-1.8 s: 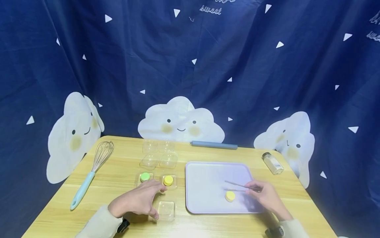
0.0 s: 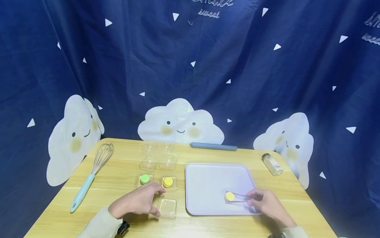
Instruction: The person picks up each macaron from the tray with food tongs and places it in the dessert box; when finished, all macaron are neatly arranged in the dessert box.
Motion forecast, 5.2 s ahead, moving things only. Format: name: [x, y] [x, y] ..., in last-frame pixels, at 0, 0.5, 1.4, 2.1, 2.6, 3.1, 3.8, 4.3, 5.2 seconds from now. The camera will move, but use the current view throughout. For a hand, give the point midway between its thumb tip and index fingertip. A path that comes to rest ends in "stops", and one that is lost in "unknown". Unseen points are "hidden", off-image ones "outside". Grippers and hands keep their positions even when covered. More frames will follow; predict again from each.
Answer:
metal food tongs: [242, 198] [242, 197] [242, 189] [243, 170] [238, 162] [226, 154] [208, 155] [197, 161] [183, 192]
yellow macaron: [230, 196] [229, 196] [230, 186] [231, 165] [225, 155] [214, 149] [195, 151] [183, 158] [169, 196]
right hand: [246, 201] [246, 200] [246, 192] [247, 174] [241, 164] [230, 156] [212, 157] [200, 163] [186, 194]

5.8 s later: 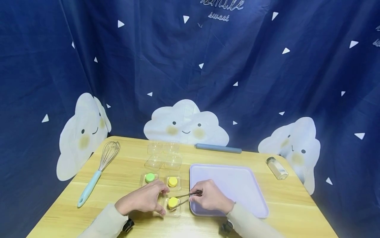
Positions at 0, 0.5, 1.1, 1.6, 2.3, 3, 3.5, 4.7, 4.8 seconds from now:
metal food tongs: [186, 198] [185, 198] [185, 198] [188, 196] [201, 176] [233, 158] [262, 163] [270, 184] [269, 185]
right hand: [188, 200] [187, 199] [186, 199] [191, 196] [205, 178] [239, 163] [265, 168] [275, 186] [275, 186]

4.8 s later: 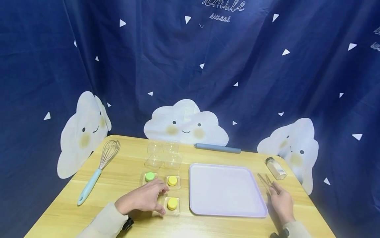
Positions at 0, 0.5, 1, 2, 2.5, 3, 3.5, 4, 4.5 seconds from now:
left hand: [166, 204] [165, 203] [162, 182] [138, 129] [144, 132] [151, 140] [152, 144] stops
right hand: [274, 185] [274, 185] [275, 167] [192, 120] [165, 131] [161, 140] stops

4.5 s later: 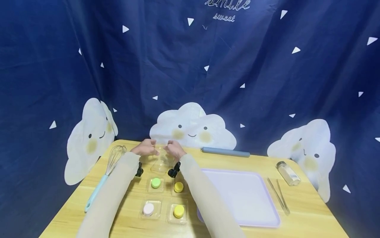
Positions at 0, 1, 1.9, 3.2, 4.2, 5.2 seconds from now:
clear plastic dome lid: [162, 148] [163, 139] [166, 144] [161, 167] [155, 179] [155, 181]
left hand: [156, 149] [154, 138] [163, 143] [158, 167] [153, 181] [151, 184]
right hand: [165, 144] [167, 135] [167, 144] [160, 167] [158, 182] [158, 185]

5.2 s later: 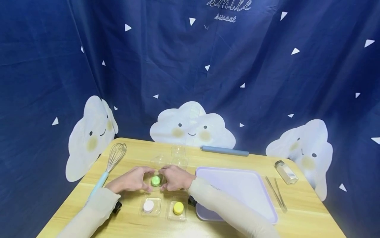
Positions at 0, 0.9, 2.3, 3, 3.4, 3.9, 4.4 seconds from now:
left hand: [152, 182] [152, 182] [157, 155] [169, 133] [174, 137] [177, 145] [177, 150]
right hand: [158, 182] [158, 182] [160, 154] [182, 132] [187, 136] [185, 145] [183, 148]

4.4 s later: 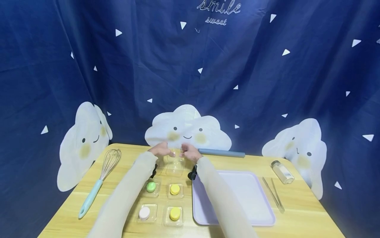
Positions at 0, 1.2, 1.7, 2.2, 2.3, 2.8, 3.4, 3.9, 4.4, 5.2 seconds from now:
clear plastic dome lid: [176, 153] [174, 147] [177, 136] [171, 140] [171, 140] [170, 141] [172, 140] [177, 144] [178, 155] [175, 176]
left hand: [172, 153] [170, 146] [168, 132] [167, 138] [167, 139] [167, 141] [165, 140] [172, 144] [174, 153] [171, 177]
right hand: [179, 151] [175, 149] [182, 135] [176, 138] [176, 140] [175, 142] [173, 142] [179, 140] [179, 154] [177, 178]

